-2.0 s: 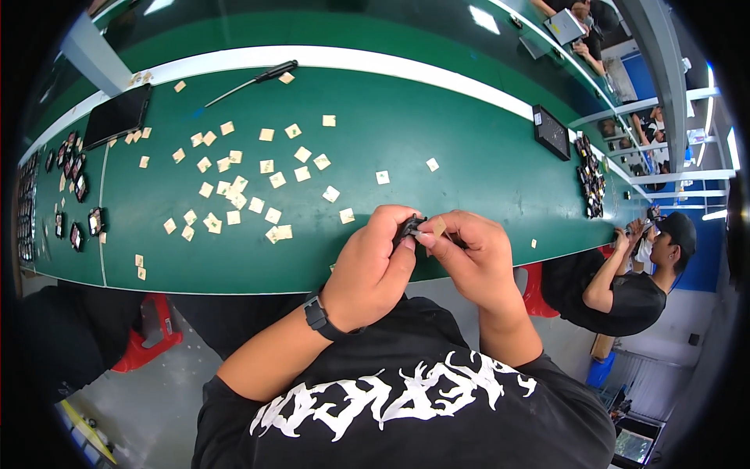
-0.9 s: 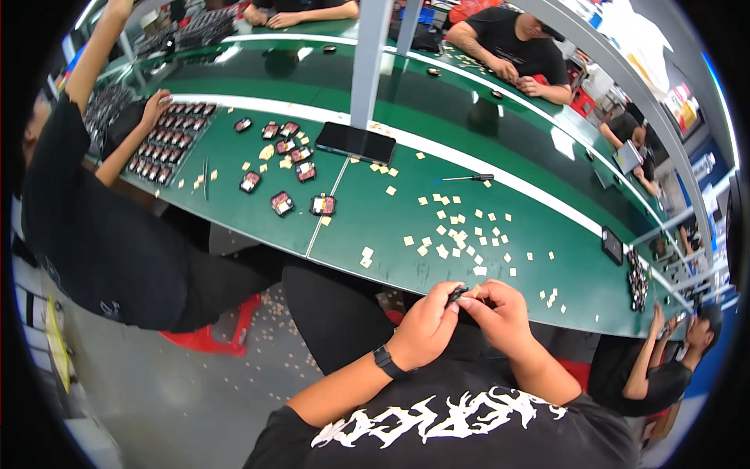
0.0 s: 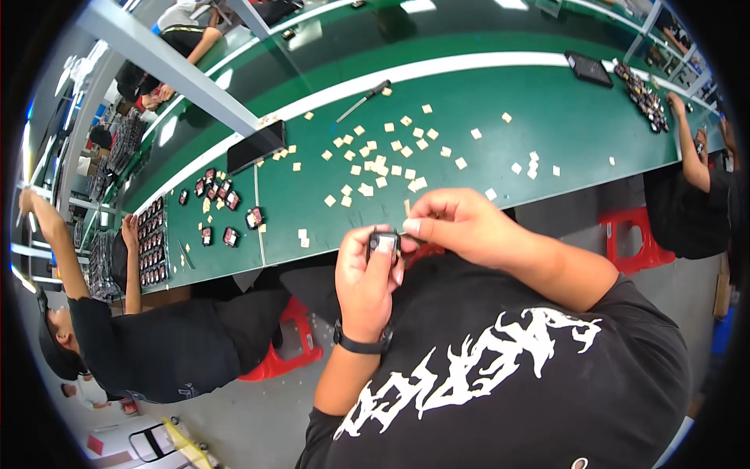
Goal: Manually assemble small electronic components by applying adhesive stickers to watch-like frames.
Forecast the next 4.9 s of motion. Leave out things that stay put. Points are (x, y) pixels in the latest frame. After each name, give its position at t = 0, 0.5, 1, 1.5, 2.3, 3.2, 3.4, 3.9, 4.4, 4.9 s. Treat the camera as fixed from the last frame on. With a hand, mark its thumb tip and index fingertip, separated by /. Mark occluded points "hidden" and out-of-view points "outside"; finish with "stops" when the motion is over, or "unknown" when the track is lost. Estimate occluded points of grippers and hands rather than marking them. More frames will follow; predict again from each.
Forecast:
black watch case with red circuit board: (383, 245) (468, 114) (449, 136) (454, 166) (451, 144) (443, 124) (412, 138) (362, 151) hidden hidden
metal tweezers: (460, 194) (481, 179) (472, 177) (481, 178) (478, 169) (524, 168) (545, 152) (618, 112) hidden hidden
small beige sticker backing: (408, 209) (456, 165) hidden hidden hidden hidden hidden hidden hidden hidden
left hand: (384, 240)/(385, 229) (433, 162)/(432, 159) (454, 172)/(463, 167) (468, 177)/(483, 176) (447, 172)/(463, 167) (435, 178)/(442, 166) (389, 182)/(390, 165) (342, 181)/(338, 170) (263, 214)/(255, 208) (258, 188)/(240, 192)
right hand: (411, 226)/(408, 232) (461, 176)/(455, 182) (476, 182)/(469, 165) (484, 186)/(475, 173) (481, 176)/(484, 163) (512, 170)/(514, 166) (537, 152)/(539, 154) (615, 109)/(617, 113) (616, 90)/(616, 92) (600, 104)/(601, 98)

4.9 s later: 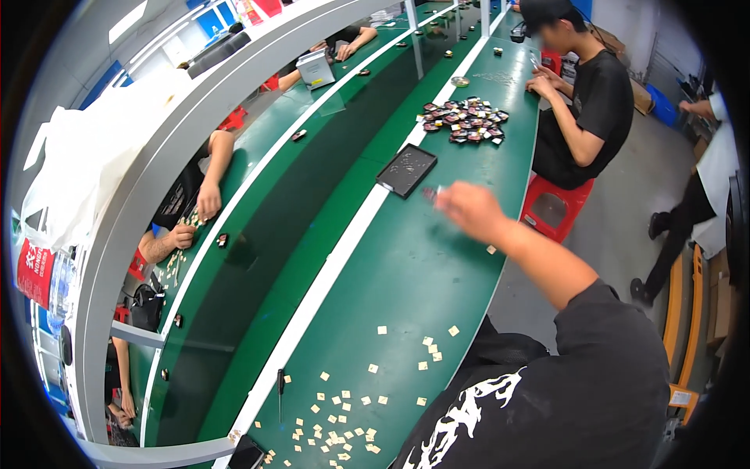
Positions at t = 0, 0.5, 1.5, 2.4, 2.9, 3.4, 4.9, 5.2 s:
black watch case with red circuit board: (432, 196) (383, 399) (365, 403) (373, 402) (375, 401) (379, 405) (375, 404) (371, 409)
metal tweezers: hidden hidden hidden (391, 393) (393, 373) (395, 392) hidden hidden
small beige sticker backing: hidden hidden hidden hidden (378, 378) (383, 398) (381, 358) (420, 310)
left hand: outside (379, 408)/(371, 391) (369, 407)/(355, 401) (374, 408)/(361, 393) (373, 407)/(365, 392) (381, 405)/(371, 395) (376, 411)/(367, 394) (376, 406)/(365, 395)
right hand: (444, 207)/(441, 203) (414, 402)/(398, 400) (387, 408)/(391, 400) (396, 393)/(398, 385) (386, 383)/(384, 369) (391, 400)/(391, 394) (391, 379)/(396, 377) (427, 321)/(432, 321)

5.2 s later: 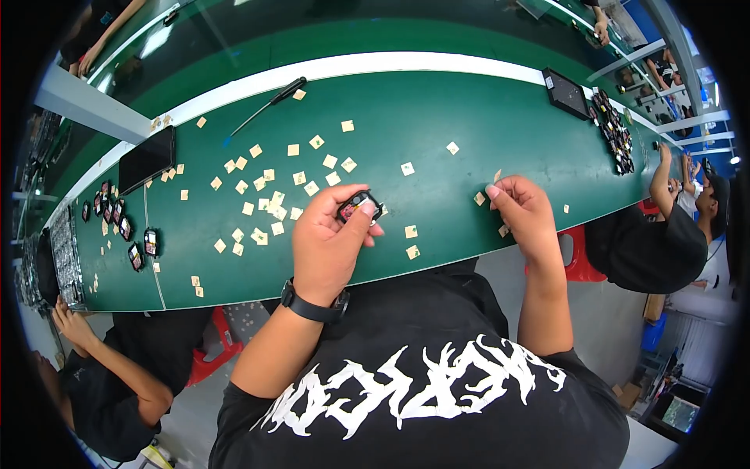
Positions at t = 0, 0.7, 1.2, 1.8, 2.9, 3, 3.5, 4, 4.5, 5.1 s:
black watch case with red circuit board: (360, 209) (344, 218) (251, 236) (148, 312) (210, 274) (210, 275) (220, 281) (263, 292) (265, 297) (270, 297)
metal tweezers: hidden hidden hidden hidden (343, 256) (343, 256) (344, 277) (345, 306) (320, 302) (296, 308)
left hand: (372, 210)/(370, 188) (349, 211)/(348, 197) (257, 244)/(246, 214) (159, 338)/(120, 280) (198, 285)/(204, 244) (198, 289)/(203, 248) (202, 292)/(207, 252) (242, 295)/(257, 256) (252, 312)/(261, 262) (253, 311)/(264, 258)
right hand: (492, 190)/(491, 195) (580, 130)/(589, 126) (594, 116)/(600, 120) (603, 115)/(603, 121) (363, 241)/(329, 226) (361, 241)/(328, 226) (367, 251)/(331, 233) (327, 320)/(365, 299) (339, 303)/(326, 286) (318, 300)/(301, 292)

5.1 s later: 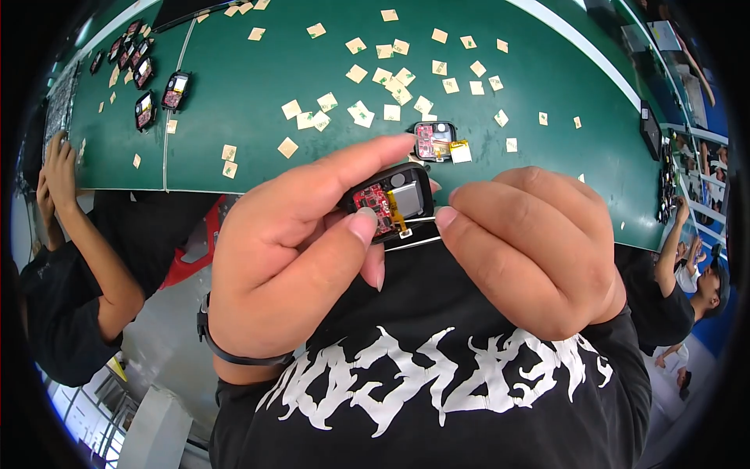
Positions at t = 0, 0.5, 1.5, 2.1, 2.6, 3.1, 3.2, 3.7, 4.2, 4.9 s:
black watch case with red circuit board: (389, 203) (388, 212) (380, 212) (394, 212) (376, 200) (197, 172) (214, 162) (196, 166) (209, 157) (212, 191)
metal tweezers: (429, 230) (427, 245) (418, 243) (423, 247) (405, 231) (483, 160) hidden hidden hidden (260, 216)
left hand: (355, 219)/(390, 140) (350, 218)/(386, 144) (353, 217)/(377, 153) (367, 216)/(391, 157) (374, 218)/(376, 157) (199, 182)/(187, 139) (209, 185)/(199, 127) (191, 213)/(183, 124) (196, 200)/(202, 106) (189, 222)/(206, 127)
right hand: (461, 226)/(466, 209) (453, 238)/(463, 221) (455, 248)/(457, 230) (465, 252)/(468, 233) (450, 244)/(445, 223) (458, 177)/(461, 109) (454, 178)/(455, 112) (462, 176)/(460, 121) (442, 182)/(454, 146) (308, 212)/(270, 195)

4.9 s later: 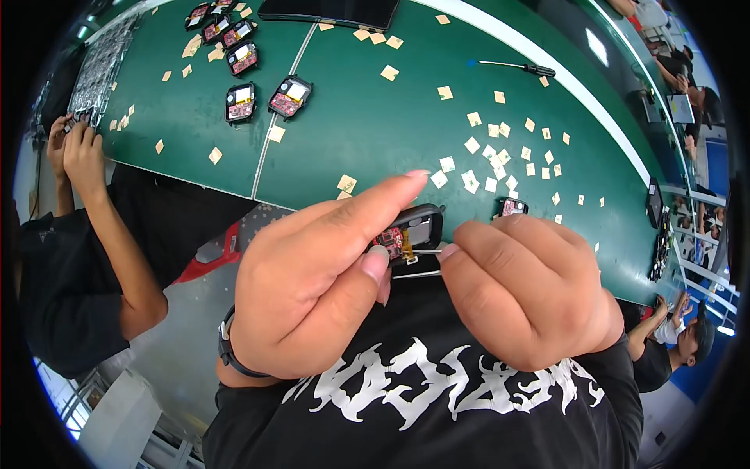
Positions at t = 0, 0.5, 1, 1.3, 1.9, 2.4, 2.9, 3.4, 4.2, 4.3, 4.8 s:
black watch case with red circuit board: (404, 237) (410, 260) (417, 274) (414, 269) (390, 242) (419, 252) (425, 256) (198, 149) (182, 103) stops
black watch case with red circuit board: (511, 210) (511, 210) (511, 210) (511, 210) (511, 210) (511, 210) (511, 210) (511, 210) (479, 235) (474, 232) (448, 203)
metal tweezers: (431, 263) (431, 290) (427, 300) (420, 297) (439, 292) (424, 285) (428, 289) (560, 220) (535, 224) (531, 224) (513, 227)
left hand: (364, 258)/(398, 172) (375, 273)/(408, 191) (378, 282)/(423, 223) (385, 286)/(430, 230) (362, 250)/(381, 183) (364, 275)/(418, 200) (373, 276)/(429, 204) (192, 154)/(185, 130) (481, 253)/(496, 200) (473, 246)/(491, 205) (457, 211)/(462, 184)
right hand: (467, 265)/(464, 253) (466, 289)/(464, 282) (466, 301)/(462, 294) (457, 295)/(466, 296) (468, 291)/(481, 284) (456, 284)/(468, 277) (463, 292)/(473, 290) (539, 234)/(556, 201) (493, 264)/(513, 224) (493, 261)/(512, 222) (515, 238)/(518, 229)

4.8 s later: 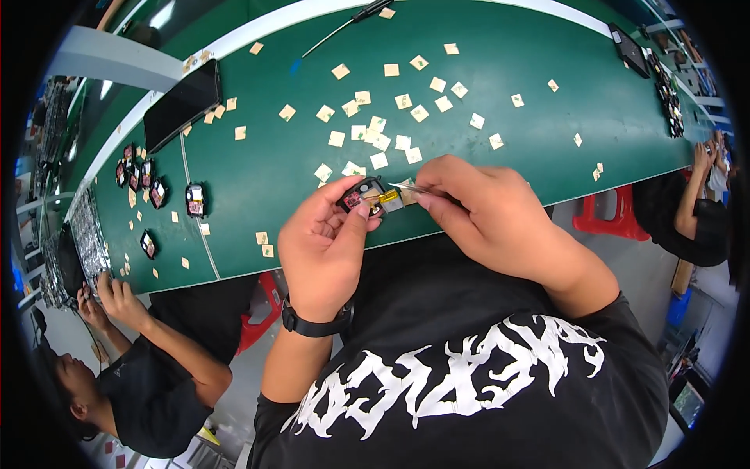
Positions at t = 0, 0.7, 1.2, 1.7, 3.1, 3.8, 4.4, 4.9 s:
black watch case with red circuit board: (363, 198) (360, 206) (350, 199) (350, 198) (346, 200) (345, 202) (344, 202) (342, 193)
metal tweezers: (422, 191) (395, 202) (399, 206) (388, 193) (393, 194) (390, 199) (380, 152) (393, 170)
small beige sticker backing: hidden hidden hidden hidden (397, 189) (383, 207) (347, 169) (340, 163)
left hand: (363, 206)/(358, 177) (359, 212)/(356, 193) (352, 201)/(345, 175) (352, 204)/(343, 178) (347, 202)/(341, 179) (347, 211)/(344, 180) (348, 214)/(339, 180) (346, 205)/(330, 175)
right hand: (432, 201)/(429, 190) (409, 205)/(407, 198) (393, 219)/(376, 193) (382, 203)/(374, 195) (382, 206)/(383, 199) (375, 203)/(368, 194) (355, 193)/(368, 178) (349, 189)/(349, 180)

